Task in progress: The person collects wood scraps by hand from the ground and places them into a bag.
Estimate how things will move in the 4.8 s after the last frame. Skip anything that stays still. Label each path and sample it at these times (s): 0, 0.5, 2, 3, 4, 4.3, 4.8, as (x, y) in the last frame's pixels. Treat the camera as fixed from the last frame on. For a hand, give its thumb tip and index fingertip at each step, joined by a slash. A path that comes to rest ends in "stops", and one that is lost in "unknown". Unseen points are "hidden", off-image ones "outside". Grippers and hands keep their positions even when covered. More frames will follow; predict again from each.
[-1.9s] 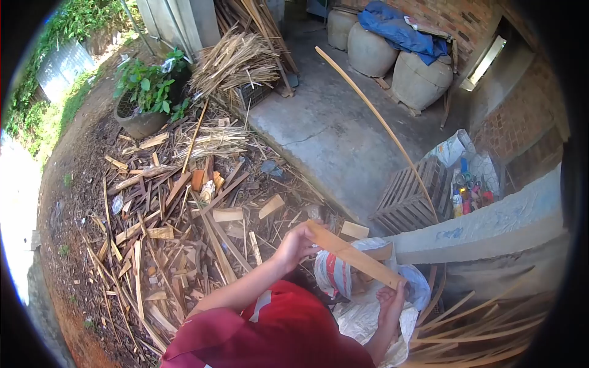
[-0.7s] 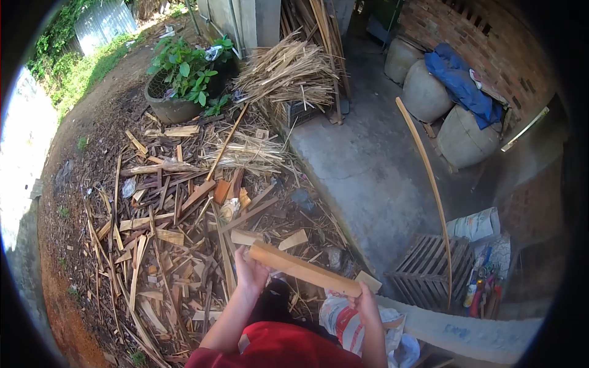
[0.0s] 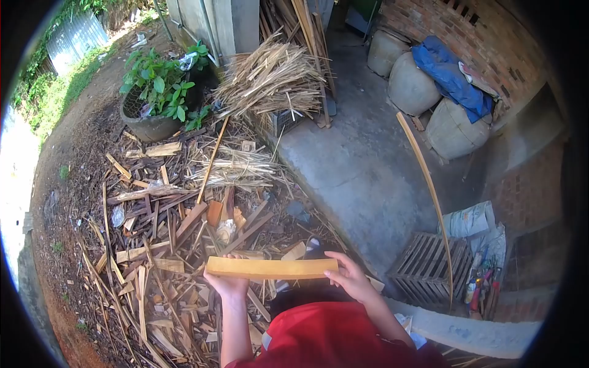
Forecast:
light orange wooden block: (272, 269) (311, 133) (329, 16) (362, 18) (344, 27) (329, 37) (321, 48)
left hand: (206, 263)/(220, 257) (241, 150)/(254, 141) (295, 13)/(300, 13) (340, 6)/(342, 10) (327, 29)/(326, 29) (303, 48)/(304, 48) (297, 71)/(297, 68)
right hand: (327, 275)/(325, 256) (353, 119)/(347, 110) (351, 17)/(351, 19) (376, 22)/(374, 26) (355, 23)/(351, 27) (344, 28)/(341, 31) (334, 31)/(331, 34)

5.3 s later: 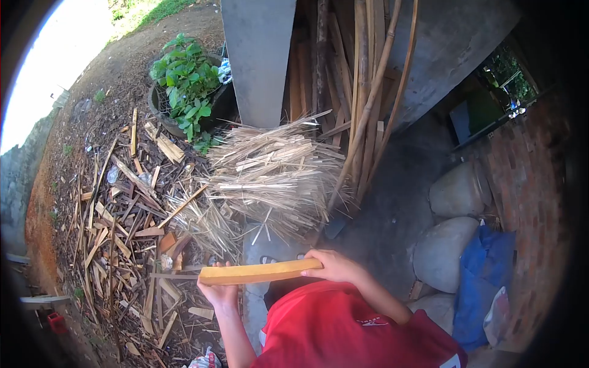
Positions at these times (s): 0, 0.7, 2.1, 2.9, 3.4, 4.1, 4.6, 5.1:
light orange wooden block: (261, 272) (308, 284) (176, 337) (159, 347) outside outside outside (133, 330)
left hand: (200, 274)/(210, 267) (238, 302)/(247, 291) (166, 357)/(163, 341) (151, 355)/(150, 352) outside outside outside (131, 331)/(133, 327)
right hand: (303, 274)/(307, 261) (352, 273)/(346, 261) (185, 331)/(188, 316) (171, 335)/(180, 322) outside/(166, 357) outside outside (130, 320)/(133, 317)

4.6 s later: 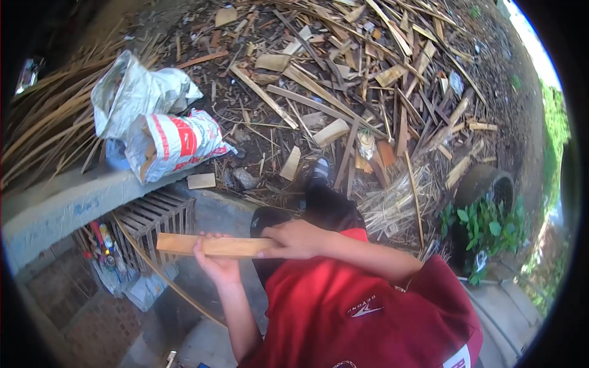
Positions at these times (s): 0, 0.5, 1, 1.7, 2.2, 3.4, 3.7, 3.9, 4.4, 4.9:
light orange wooden block: (219, 247) (314, 118) (307, 131) (315, 124) (321, 119) (319, 121) (317, 120) stops
thin dark wooden slat: (347, 155) (347, 155) (350, 150) (341, 144) (361, 134) (346, 134) (353, 148) (348, 156) (336, 161) (337, 147)
left hand: (197, 242)/(202, 234) (312, 111)/(317, 112) (307, 128)/(309, 129) (315, 120)/(316, 121) (321, 116)/(323, 115) (319, 118)/(321, 117) (318, 118)/(319, 116) stops
right hand: (262, 256)/(271, 239) (346, 139)/(347, 142) (350, 122)/(361, 124) (348, 131)/(347, 129) (367, 110)/(366, 105) (355, 125)/(359, 120) (369, 145)/(368, 148) (360, 161)/(359, 164) (338, 172)/(348, 176) (342, 159)/(338, 162)

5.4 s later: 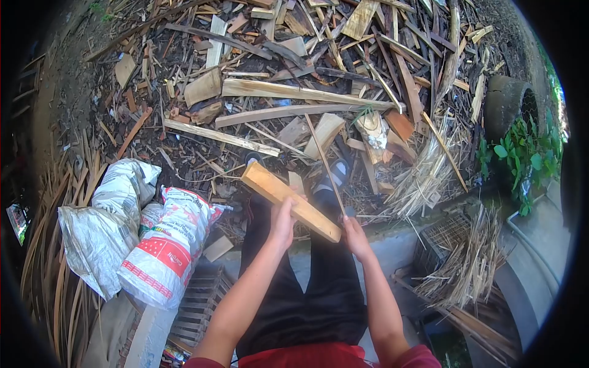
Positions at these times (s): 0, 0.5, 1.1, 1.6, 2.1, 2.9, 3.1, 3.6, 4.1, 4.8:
light orange wooden block: (291, 201) (282, 204) hidden hidden (286, 210) (106, 270) (83, 247) (24, 126) hidden hidden
thin dark wooden slat: (327, 168) (321, 169) (331, 170) (325, 158) (326, 156) (25, 248) (31, 198) hidden hidden hidden
left hand: (293, 201)/(296, 189) (282, 198)/(285, 189) unknown
right hand: (346, 217)/(339, 224) (340, 221)/(346, 219) (344, 228)/(353, 222) (354, 227)/(360, 215) (351, 223)/(355, 218) (113, 354)/(116, 337) (59, 257)/(69, 256) unknown

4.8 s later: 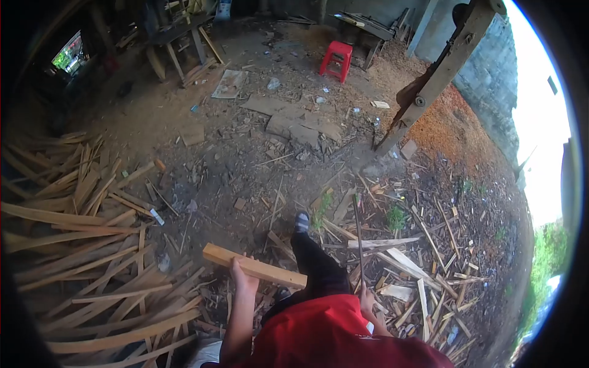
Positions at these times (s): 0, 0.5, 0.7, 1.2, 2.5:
light orange wooden block: (255, 267) (237, 129) (231, 99) (256, 44) (329, 13)
thin dark wooden slat: (360, 247) (315, 102) (302, 81) (308, 61) (366, 28)
left hand: (236, 257)/(244, 253) (223, 121)/(225, 123) (222, 91)/(224, 94) (256, 41)/(257, 44) (331, 14)/(333, 15)
right hand: (364, 283)/(357, 294) (326, 128)/(325, 141) (313, 101)/(313, 113) (294, 71)/(302, 79) (344, 26)/(345, 27)

